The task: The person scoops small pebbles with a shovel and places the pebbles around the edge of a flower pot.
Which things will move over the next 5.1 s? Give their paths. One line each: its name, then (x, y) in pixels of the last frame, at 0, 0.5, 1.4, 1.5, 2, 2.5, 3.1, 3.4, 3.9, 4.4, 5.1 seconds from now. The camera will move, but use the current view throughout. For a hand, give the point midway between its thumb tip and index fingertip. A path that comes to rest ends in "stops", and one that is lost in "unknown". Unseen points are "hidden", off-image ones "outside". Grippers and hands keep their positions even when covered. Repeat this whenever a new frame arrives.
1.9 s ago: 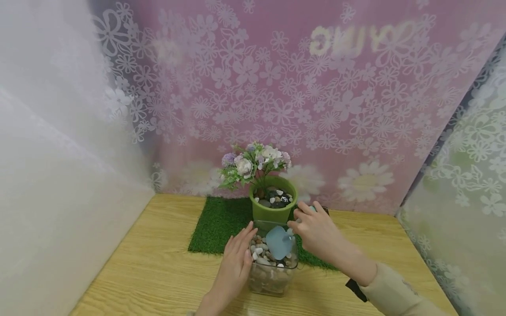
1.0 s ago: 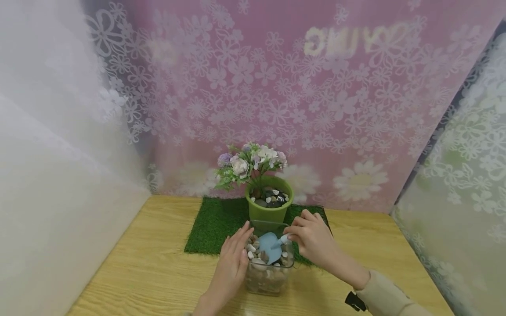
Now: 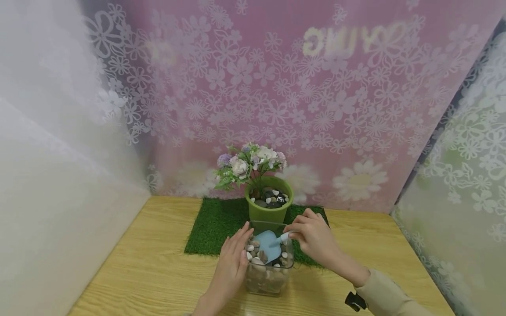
light blue small shovel: (273, 244) (272, 239) (291, 241) (291, 241) (293, 214) (289, 198) (278, 192) (280, 193) (280, 188) (287, 187) (304, 209)
right hand: (292, 232) (295, 231) (316, 235) (317, 235) (318, 211) (307, 196) (294, 190) (298, 187) (298, 184) (308, 185) (330, 206)

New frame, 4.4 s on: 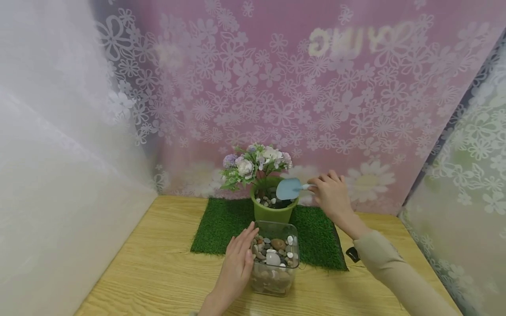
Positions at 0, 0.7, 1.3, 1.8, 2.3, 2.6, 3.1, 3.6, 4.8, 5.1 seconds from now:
light blue small shovel: (293, 188) (309, 210) (288, 231) (276, 244) (272, 244) (275, 248) (279, 250) (275, 247) (291, 240) (293, 226)
right hand: (313, 185) (336, 207) (313, 221) (292, 230) (282, 230) (287, 231) (298, 238) (297, 236) (319, 233) (321, 221)

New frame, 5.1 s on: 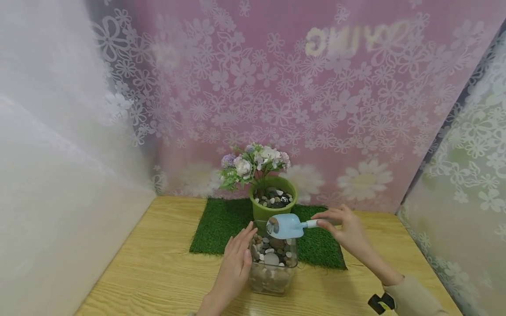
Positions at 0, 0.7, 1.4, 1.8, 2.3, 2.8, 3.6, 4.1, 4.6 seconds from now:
light blue small shovel: (292, 226) (297, 189) (285, 180) (295, 186) (296, 206) (280, 240) (270, 245) stops
right hand: (319, 220) (318, 188) (303, 178) (316, 184) (322, 201) (299, 224) (283, 232) (291, 236) (293, 237)

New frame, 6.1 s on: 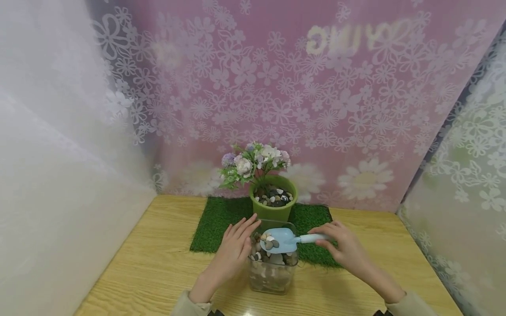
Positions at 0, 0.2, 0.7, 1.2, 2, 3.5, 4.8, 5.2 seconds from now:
light blue small shovel: (288, 240) (288, 240) (288, 236) (296, 214) (304, 194) (306, 208) (274, 248) (274, 249)
right hand: (317, 237) (317, 237) (317, 234) (326, 214) (328, 191) (335, 203) (295, 235) (298, 239)

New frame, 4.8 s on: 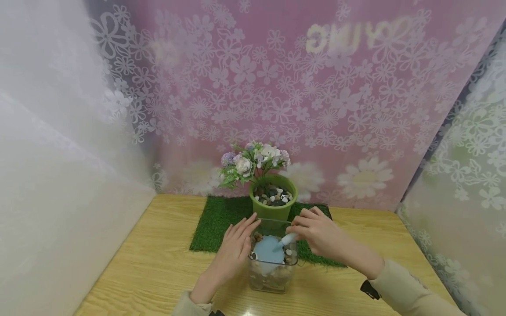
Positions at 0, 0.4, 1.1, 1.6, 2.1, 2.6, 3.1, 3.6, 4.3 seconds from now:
light blue small shovel: (274, 248) (274, 249) (280, 240) (292, 239) (297, 229) (304, 198) (298, 191) (290, 185) (290, 181)
right hand: (295, 234) (297, 238) (305, 233) (320, 236) (325, 226) (329, 199) (319, 190) (313, 184) (315, 182)

